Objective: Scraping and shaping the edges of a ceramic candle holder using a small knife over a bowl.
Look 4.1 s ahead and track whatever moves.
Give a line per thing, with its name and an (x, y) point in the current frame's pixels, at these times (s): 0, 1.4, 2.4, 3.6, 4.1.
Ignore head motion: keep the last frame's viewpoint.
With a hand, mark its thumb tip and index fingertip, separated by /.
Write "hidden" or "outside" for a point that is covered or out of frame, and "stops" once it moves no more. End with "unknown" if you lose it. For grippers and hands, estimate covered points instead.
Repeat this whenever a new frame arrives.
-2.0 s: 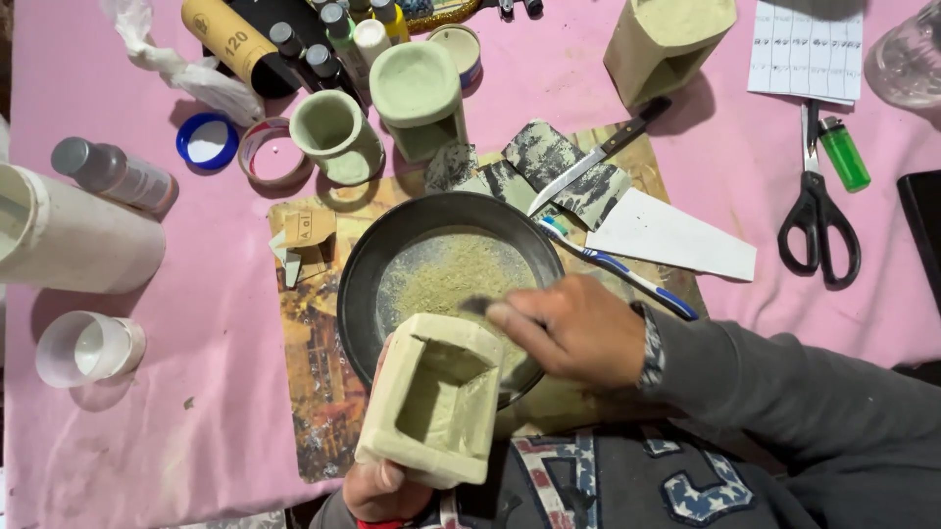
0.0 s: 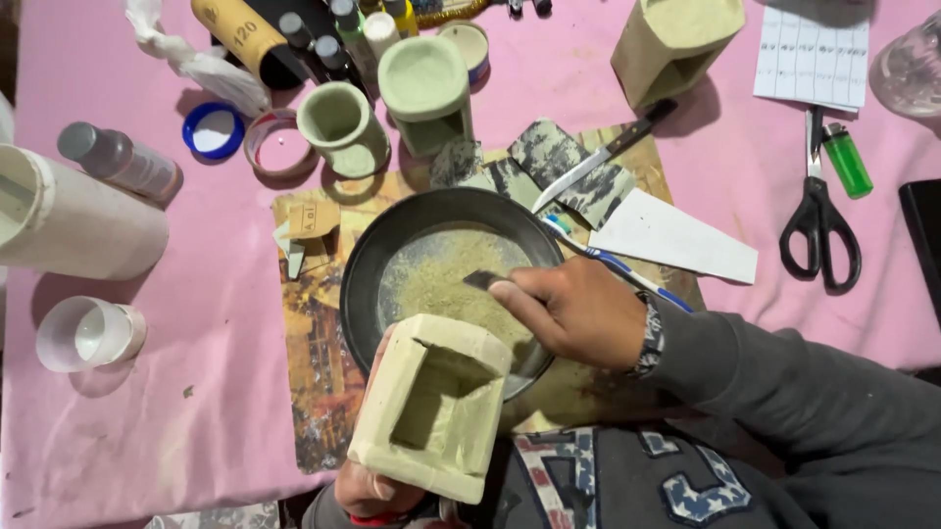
pale square ceramic candle holder: hidden (374, 339) (362, 359) (383, 356) (377, 353)
red-handled utility knife: (484, 281) (467, 307) (471, 314) (462, 316) (505, 274)
right hand: (501, 300)/(519, 314) (483, 333)/(501, 361) (490, 330)/(507, 357) (483, 340)/(506, 366) (517, 303)/(532, 337)

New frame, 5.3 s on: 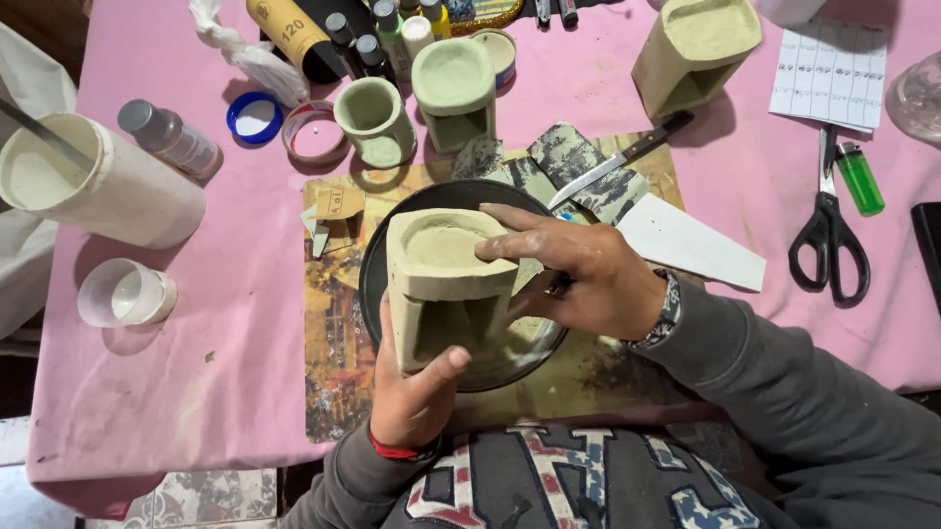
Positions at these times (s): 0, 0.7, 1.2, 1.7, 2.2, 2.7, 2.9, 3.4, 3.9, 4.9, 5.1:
pale square ceramic candle holder: (448, 282) (451, 262) (441, 229) (460, 228) (457, 225) (485, 235) (473, 234) (446, 234) (440, 237) (425, 301) (433, 286)
red-handled utility knife: (560, 282) (529, 187) (547, 205) (581, 206) (565, 207) (614, 171) (603, 166) (562, 188) (566, 219) (551, 218) (573, 221)
left hand: (456, 356)/(423, 268) (478, 338)/(453, 257) (474, 327)/(458, 277) (456, 338)/(468, 283) (468, 363)/(458, 359) (442, 318)/(383, 263) (490, 331)/(402, 198) (461, 258)/(409, 187) (441, 258)/(374, 179) (453, 350)/(367, 238) (449, 337)/(383, 227)
right hand: (515, 312)/(487, 248) (503, 294)/(467, 193) (499, 283)/(469, 151) (522, 280)/(485, 149) (511, 283)/(481, 151) (541, 259)/(495, 144) (535, 266)/(483, 149) (512, 273)/(455, 161) (510, 288)/(455, 159) (532, 302)/(486, 195) (583, 199)/(539, 220)

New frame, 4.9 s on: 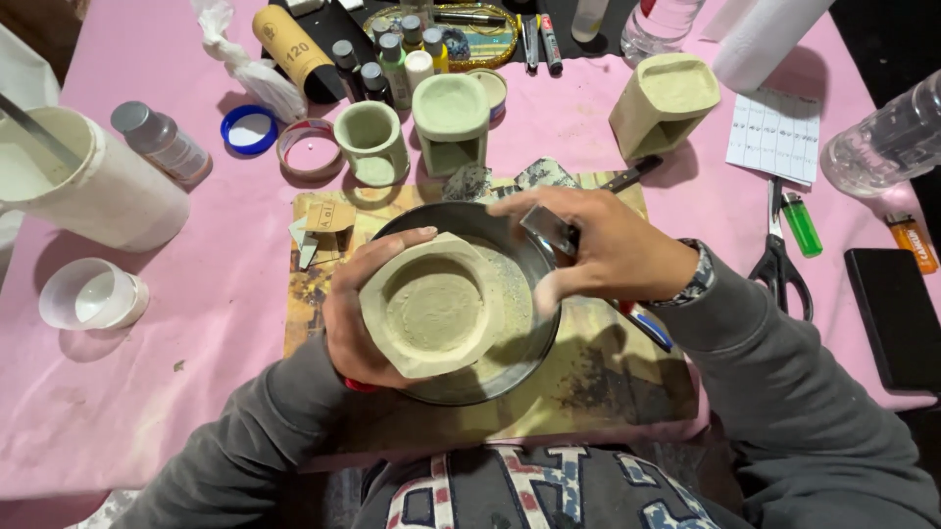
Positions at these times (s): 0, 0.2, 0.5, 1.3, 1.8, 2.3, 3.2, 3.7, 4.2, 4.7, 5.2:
pale square ceramic candle holder: (432, 306) (439, 293) (459, 292) (412, 275) (436, 284) (423, 285) (415, 277) stops
red-handled utility knife: (551, 235) (566, 242) (552, 245) (516, 252) (501, 258) (497, 265) (488, 293) (487, 286) (483, 306) (479, 308) (484, 298)
left hand: (452, 356)/(387, 241) (446, 345)/(402, 233) (463, 335)/(438, 234) (427, 346)/(392, 212) (445, 326)/(415, 233) (439, 343)/(449, 263) (433, 335)/(453, 267) (438, 327)/(456, 271) (443, 324)/(460, 274) (432, 323)/(455, 274) (429, 328)/(455, 272)
right hand: (531, 309)/(495, 212) (579, 221)/(533, 242) (561, 234)/(566, 265) (524, 244)/(535, 289) (519, 265)/(535, 267) (499, 274)/(542, 279) (495, 291)/(534, 302) (491, 290)/(530, 303) (489, 298)/(523, 315) (487, 300)/(521, 315) (488, 296)/(520, 306)

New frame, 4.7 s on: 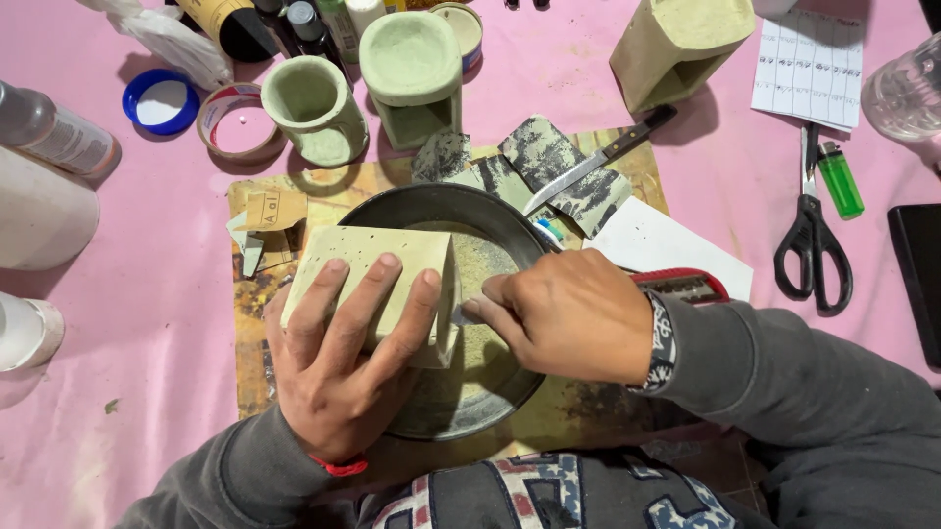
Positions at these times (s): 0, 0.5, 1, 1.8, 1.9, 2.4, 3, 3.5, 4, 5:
pale square ceramic candle holder: (376, 291) (381, 292) (381, 295) (373, 292) (373, 293) (372, 293) (373, 293) (371, 291) (363, 288) (419, 348)
red-handled utility knife: (465, 313) (470, 300) (469, 270) (467, 276) (468, 299) (464, 266) (465, 290) (465, 282) (460, 294) (523, 294)
left hand: (409, 340)/(431, 286) (407, 344)/(430, 283) (411, 348)/(430, 280) (401, 350)/(421, 279) (399, 352)/(419, 279) (404, 351)/(418, 278) (400, 353)/(417, 278) (403, 347)/(420, 278) (397, 346)/(412, 276) (382, 273)/(462, 312)
right hand: (473, 305)/(515, 314) (475, 300)/(513, 305) (478, 281)/(522, 286) (476, 279)/(521, 287) (476, 293)/(522, 299) (475, 277)/(519, 283) (475, 294)/(521, 300) (472, 292)/(513, 300) (470, 293)/(506, 304) (529, 397)/(451, 244)

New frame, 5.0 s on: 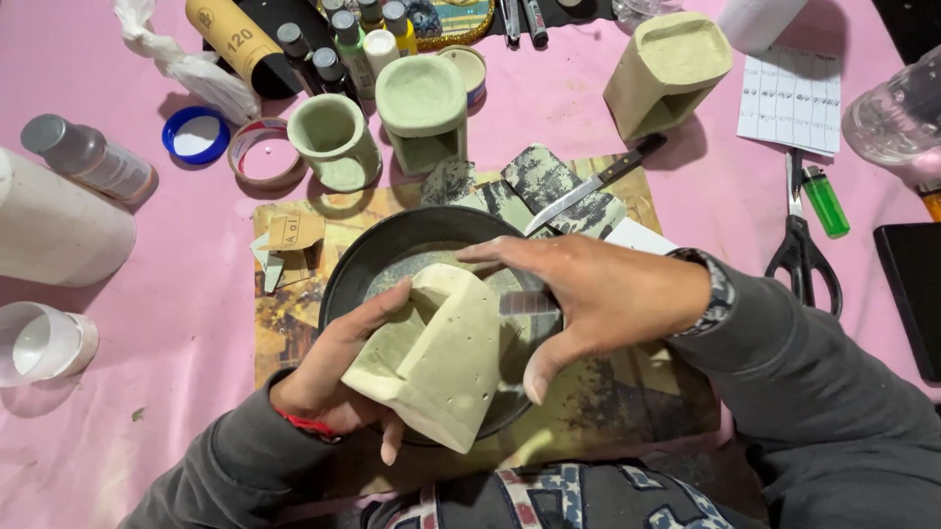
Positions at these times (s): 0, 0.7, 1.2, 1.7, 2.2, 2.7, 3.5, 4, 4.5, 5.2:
pale square ceramic candle holder: (429, 357) (420, 300) (381, 314) (384, 300) (380, 297) (375, 292) (376, 296) (375, 299) (375, 304) (376, 314)
red-handled utility knife: (526, 303) (524, 290) (490, 291) (477, 286) (474, 281) (473, 302) (470, 304) (468, 301) (471, 307) (474, 318)
left hand: (395, 285)/(471, 323) (421, 378)/(389, 256) (381, 397)/(403, 323) (407, 380)/(378, 250) (397, 375)/(375, 250) (392, 371)/(378, 256) (398, 376)/(368, 247) (399, 381)/(360, 244) (403, 388)/(359, 245) (411, 394)/(345, 246)
right hand: (533, 400)/(459, 257) (473, 388)/(471, 225) (502, 287)/(524, 287) (484, 296)/(522, 295) (486, 286)/(518, 292) (480, 299)/(522, 305) (477, 303)/(513, 307) (472, 301)/(510, 310) (473, 307)/(501, 319) (473, 310)/(498, 325)

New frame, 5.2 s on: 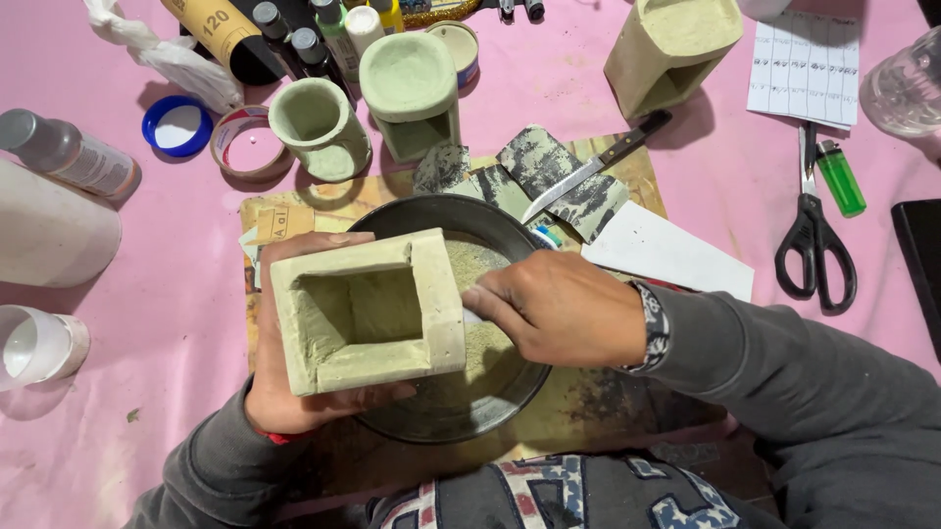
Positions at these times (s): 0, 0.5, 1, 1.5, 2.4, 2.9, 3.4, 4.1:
pale square ceramic candle holder: (369, 312) (354, 284) (391, 308) (394, 316) (384, 301) stops
red-handled utility knife: (472, 312) (489, 284) (489, 272) (483, 262) (475, 292) stops
left hand: (406, 391)/(335, 242) (327, 364)/(333, 229) (338, 312)/(393, 271) (341, 292)/(400, 283) (332, 284)/(398, 275) (332, 289)/(392, 279) stops
right hand: (470, 305)/(497, 318) (499, 296)/(531, 300) (497, 285)/(537, 279) (503, 281)/(517, 266) (483, 293)/(523, 292) (484, 294)/(527, 303) (482, 296)/(524, 301) (480, 288)/(518, 300)

